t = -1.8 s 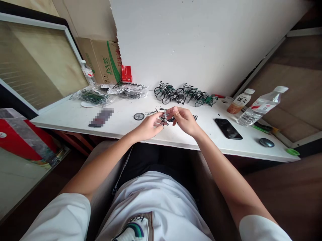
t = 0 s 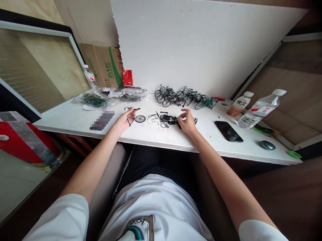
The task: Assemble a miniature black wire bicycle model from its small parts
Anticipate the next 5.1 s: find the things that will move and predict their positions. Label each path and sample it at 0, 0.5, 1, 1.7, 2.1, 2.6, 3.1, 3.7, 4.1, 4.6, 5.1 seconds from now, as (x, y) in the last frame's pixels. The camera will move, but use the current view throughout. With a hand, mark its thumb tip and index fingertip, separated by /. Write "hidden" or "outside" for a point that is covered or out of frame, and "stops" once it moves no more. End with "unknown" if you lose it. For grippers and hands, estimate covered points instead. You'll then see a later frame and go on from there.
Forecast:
right hand: (179, 118)/(180, 111) (173, 123)/(171, 121) (180, 114)/(178, 113) (176, 117)/(176, 115) (174, 119)/(174, 117) (173, 121)/(173, 120) (174, 118)/(173, 118) (187, 108)/(186, 112) (181, 127)/(180, 122) (184, 124)/(181, 124) (180, 121)/(180, 122)

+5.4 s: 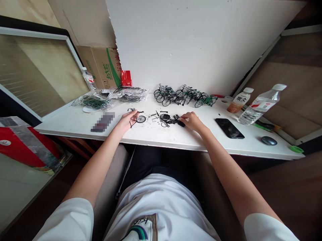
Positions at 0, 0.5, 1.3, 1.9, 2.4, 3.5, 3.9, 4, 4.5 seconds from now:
black miniature bicycle frame: (133, 118) (135, 118) (143, 120) (147, 121) (148, 122) (149, 122) (151, 117) (152, 118) (154, 118)
black miniature bicycle front fork: hidden (179, 118) (180, 115) (179, 117) (183, 117) (174, 113) (165, 109) (164, 110) (163, 112)
left hand: (138, 111)/(137, 111) (141, 110)/(140, 111) (150, 111)/(149, 113) (155, 115)/(154, 115) (157, 116)/(156, 117) (158, 116)/(157, 117) (155, 108)/(153, 109) (156, 109)/(154, 109) (160, 110)/(156, 110)
right hand: (179, 119)/(179, 121) (181, 118)/(179, 119) (181, 111)/(183, 116) (178, 111)/(181, 116) (181, 113)/(183, 118) (177, 114)/(178, 114) (169, 113)/(167, 112) (167, 115)/(165, 113) (164, 120)/(160, 118)

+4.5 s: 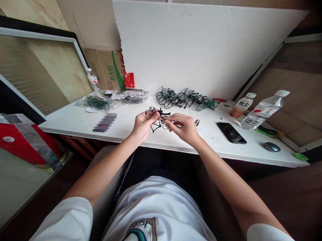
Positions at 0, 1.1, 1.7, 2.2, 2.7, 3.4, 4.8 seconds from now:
black miniature bicycle frame: (155, 120) (156, 120) (157, 121) (153, 118) (161, 128) (163, 135) (161, 123)
black miniature bicycle front fork: (165, 114) (165, 115) (168, 116) (168, 116) (171, 120) (170, 124) (167, 117)
left hand: (162, 112)/(158, 112) (163, 113)/(159, 113) (164, 114)/(160, 113) (164, 115)/(160, 112) (167, 118)/(167, 118) (169, 120)/(169, 132) (168, 121)/(166, 115)
right hand: (165, 123)/(162, 120) (166, 124)/(164, 122) (174, 123)/(164, 122) (170, 127)/(165, 124) (183, 114)/(174, 112) (172, 125)/(167, 121) (170, 120)/(167, 118)

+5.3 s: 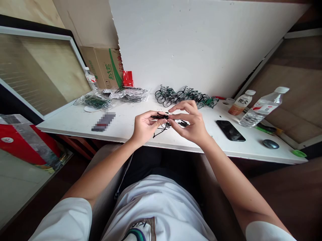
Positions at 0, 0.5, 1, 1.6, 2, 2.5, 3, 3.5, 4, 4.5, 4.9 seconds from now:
black miniature bicycle frame: (160, 125) (160, 126) (161, 128) (161, 128) (160, 127) (160, 125) (158, 125) (145, 109) stops
black miniature bicycle front fork: (164, 116) (163, 115) (163, 116) (164, 114) (163, 114) (162, 114) (160, 113) (140, 102) (141, 101) (140, 100) (142, 102)
left hand: (168, 120)/(164, 114) (167, 117)/(163, 116) (167, 118)/(162, 119) (166, 115)/(164, 113) (167, 115)/(164, 113) (166, 114)/(165, 116) (164, 114)/(163, 115) (146, 103)/(144, 103) (147, 104)/(145, 103) (146, 103)/(144, 102) (148, 105)/(146, 104)
right hand: (168, 121)/(166, 120) (167, 122)/(166, 118) (167, 119)/(166, 120) (168, 117)/(167, 117) (168, 117)/(167, 117) (167, 118)/(165, 116) (164, 121)/(164, 117) (165, 125)/(164, 125) (158, 119)/(157, 121) (156, 121)/(155, 121) (154, 121)/(155, 121)

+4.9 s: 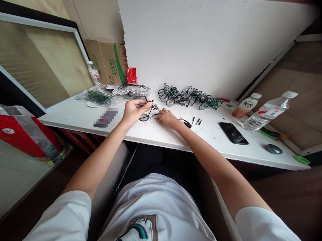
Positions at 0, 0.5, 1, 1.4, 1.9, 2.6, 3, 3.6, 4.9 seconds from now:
black miniature bicycle frame: (151, 109) (153, 113) (159, 119) (160, 119) (160, 119) (160, 120) stops
black miniature bicycle front fork: (147, 100) (152, 104) (159, 110) (161, 111) stops
left hand: (153, 103)/(151, 102) (157, 109)/(156, 107) (164, 116)/(163, 112) (165, 117)/(165, 114) (167, 115)/(165, 113) stops
right hand: (157, 119)/(157, 119) (160, 115)/(159, 116) (169, 111)/(166, 117) (167, 115)/(164, 120) (167, 114)/(166, 117) (169, 112)/(167, 117) (169, 112)/(166, 116) (168, 111)/(167, 115) (169, 111)/(167, 113)

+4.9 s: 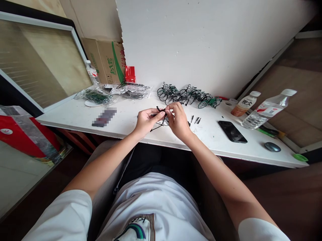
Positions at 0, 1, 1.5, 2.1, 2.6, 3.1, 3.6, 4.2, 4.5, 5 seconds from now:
right hand: (167, 110)/(165, 112) (164, 112)/(163, 111) (164, 111)/(164, 112) (166, 111)/(165, 113) (167, 109)/(165, 111) (166, 109)/(165, 111) (166, 109)/(164, 111) (198, 112)/(194, 111) (200, 122)/(197, 121) (199, 121)/(197, 121)

